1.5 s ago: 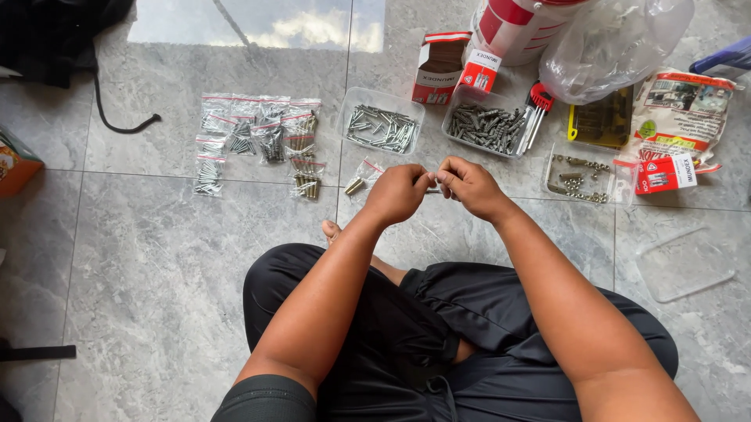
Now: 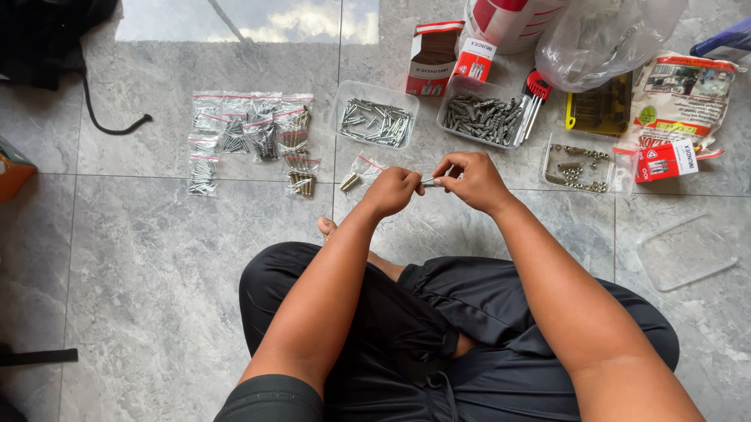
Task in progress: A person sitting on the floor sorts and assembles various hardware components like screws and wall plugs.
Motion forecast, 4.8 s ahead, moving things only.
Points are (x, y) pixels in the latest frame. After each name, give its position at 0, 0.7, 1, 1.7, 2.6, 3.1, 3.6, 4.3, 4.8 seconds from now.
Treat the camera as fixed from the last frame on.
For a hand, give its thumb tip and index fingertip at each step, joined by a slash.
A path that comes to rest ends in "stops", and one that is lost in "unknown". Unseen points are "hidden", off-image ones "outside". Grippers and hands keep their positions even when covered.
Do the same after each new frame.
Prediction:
small zip bag of brass bolts: (359, 173) (359, 173) (359, 173) hidden (333, 187) (349, 182) stops
grey wall plug: hidden (416, 190) (416, 190) (416, 190) (416, 190) (431, 212) (434, 191) hidden hidden
silver screw: (430, 187) (430, 187) (430, 187) (425, 186) (426, 191) (448, 218) (441, 192) hidden hidden
left hand: (416, 178)/(421, 197) (408, 180)/(414, 177) (409, 182)/(411, 176) (373, 182)/(366, 175) (373, 177)/(375, 174) (424, 209)/(426, 213) (436, 191)/(436, 194) (435, 183)/(428, 191) (433, 182)/(429, 194)
right hand: (439, 181)/(436, 176) (442, 179)/(439, 176) (441, 179)/(437, 174) (428, 190)/(427, 184) (425, 192)/(427, 191) (445, 220)/(449, 213) (443, 186)/(450, 208) stops

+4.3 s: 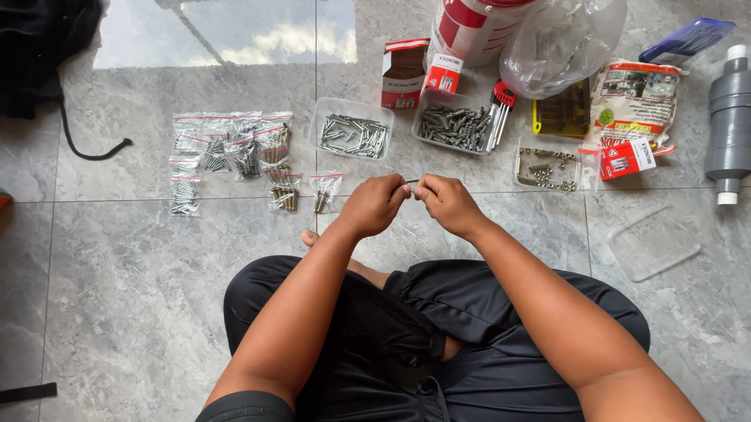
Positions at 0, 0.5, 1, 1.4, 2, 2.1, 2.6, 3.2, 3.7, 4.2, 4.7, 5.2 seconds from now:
grey wall plug: hidden hidden (409, 193) (408, 195) (408, 197) (408, 197) (406, 198) (393, 200) (398, 197) (397, 197) (388, 194) (379, 192)
left hand: (407, 188)/(402, 196) (405, 187)/(403, 199) (403, 186)/(403, 203) (407, 193)/(404, 198) (405, 193)/(400, 206) (406, 197)/(403, 204) (401, 194)/(399, 204) (388, 205)/(392, 201) (387, 195)/(390, 196) (388, 194)/(388, 194) (408, 213)/(406, 203) (414, 238)/(405, 226)
right hand: (418, 187)/(420, 203) (416, 191)/(419, 208) (416, 199)/(413, 199) (419, 198)/(417, 205) (419, 201)/(415, 198) (416, 204)/(417, 196) (416, 199)/(408, 198) (423, 193)/(422, 192) (418, 199)/(420, 197) (417, 198)/(418, 195) (444, 183)/(429, 176) (449, 127)/(449, 115)

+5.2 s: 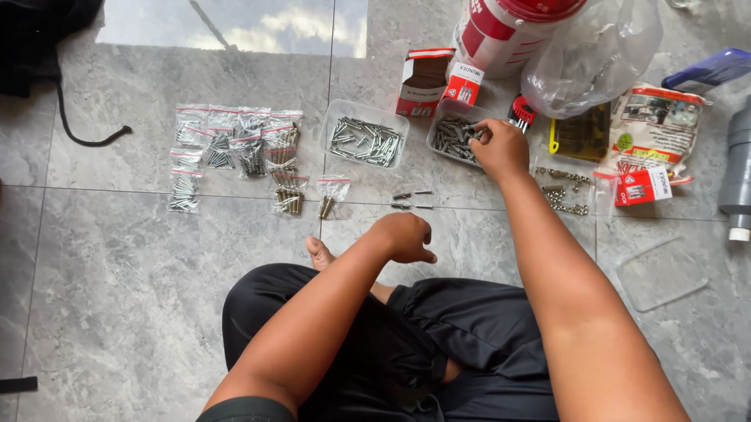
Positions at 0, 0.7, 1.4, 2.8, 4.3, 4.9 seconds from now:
silver screw: hidden hidden hidden hidden (426, 248) (441, 241)
left hand: (432, 259)/(422, 245) (432, 263)/(422, 251) (432, 267)/(421, 259) (428, 246)/(421, 247) (420, 241)/(419, 239) (399, 231)/(398, 229)
right hand: (475, 145)/(476, 133) (463, 130)/(464, 127) (449, 124)/(444, 126) (421, 256)/(431, 250) (427, 254)/(416, 233) (445, 245)/(445, 242)

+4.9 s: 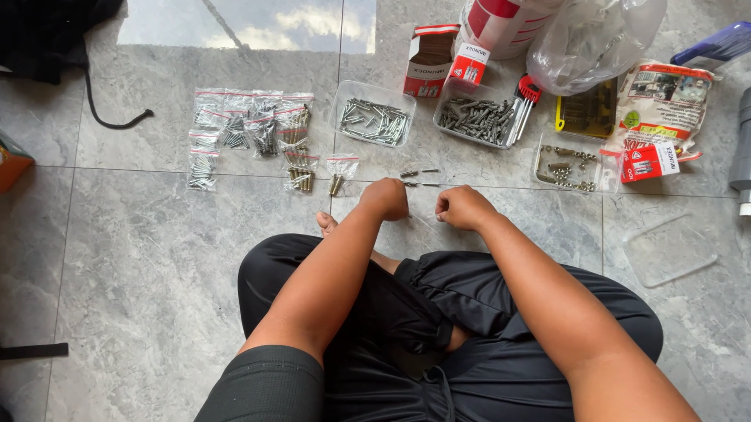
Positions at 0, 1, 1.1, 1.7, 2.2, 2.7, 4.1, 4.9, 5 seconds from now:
silver screw: (438, 216) (427, 198) stops
left hand: (398, 207)/(397, 206) (391, 190)/(393, 194) (392, 192)/(394, 195) (407, 198)/(404, 196) (418, 234)/(407, 224) (417, 237)/(405, 227) (425, 244)/(409, 238) (453, 187)/(456, 182) (454, 193)/(455, 186)
right hand: (442, 219)/(442, 217) (430, 200)/(431, 199) (431, 200)/(431, 199) (424, 192)/(424, 189) (453, 111)/(453, 107) (446, 104)/(448, 99) (445, 112)/(445, 112) (473, 149)/(472, 146) (473, 152)/(472, 149)

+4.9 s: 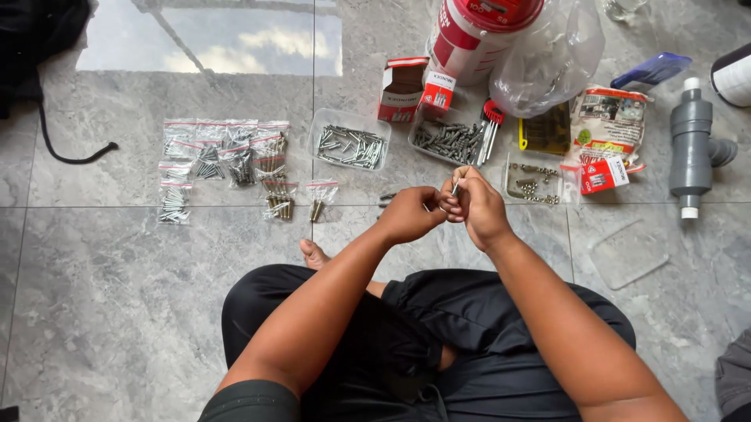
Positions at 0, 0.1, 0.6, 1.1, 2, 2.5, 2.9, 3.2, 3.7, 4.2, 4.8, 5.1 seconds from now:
grey wall plug: (449, 202) (453, 198) (445, 194) (424, 189) (394, 238) (396, 231) (396, 232) hidden hidden hidden hidden hidden
silver screw: (455, 188) (454, 187) (451, 186) (449, 189) (439, 219) (425, 226) (417, 230) hidden hidden hidden hidden hidden
left hand: (439, 215)/(440, 210) (440, 221)/(440, 213) (439, 199)/(438, 202) (424, 192)/(425, 188) (386, 235)/(384, 227) (380, 227)/(380, 225) (384, 225)/(382, 223) (389, 228)/(385, 222) (412, 257)/(403, 241) stops
right hand: (457, 180)/(456, 177) (457, 183)/(456, 180) (457, 179)/(455, 182) (451, 184)/(449, 185) (435, 226)/(429, 220) (424, 227)/(421, 228) (421, 230)/(420, 231) (417, 230)/(417, 228) (452, 135)/(447, 128) (431, 133)/(427, 131) (436, 129)/(430, 132) (434, 136)/(435, 132)

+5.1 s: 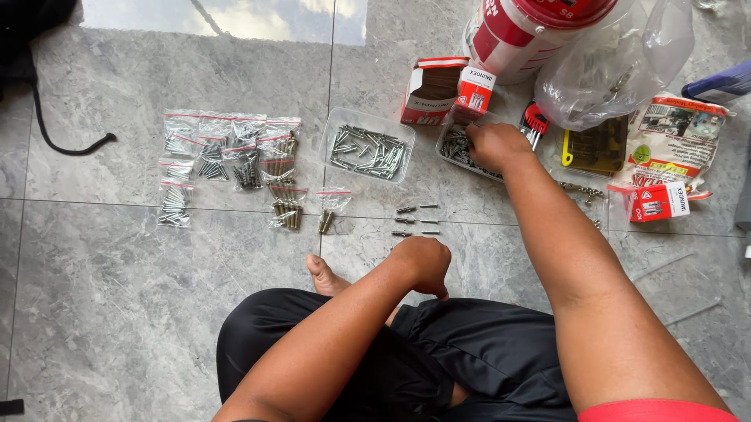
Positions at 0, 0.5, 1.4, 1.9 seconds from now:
grey wall plug: hidden hidden (463, 262) (433, 257)
left hand: (441, 296)/(430, 280) (441, 293)/(429, 279) (465, 261)/(458, 259) (428, 256)/(426, 254)
right hand: (474, 148)/(475, 141) (492, 142)/(500, 136) (475, 276)/(475, 266) (486, 281)/(494, 283)

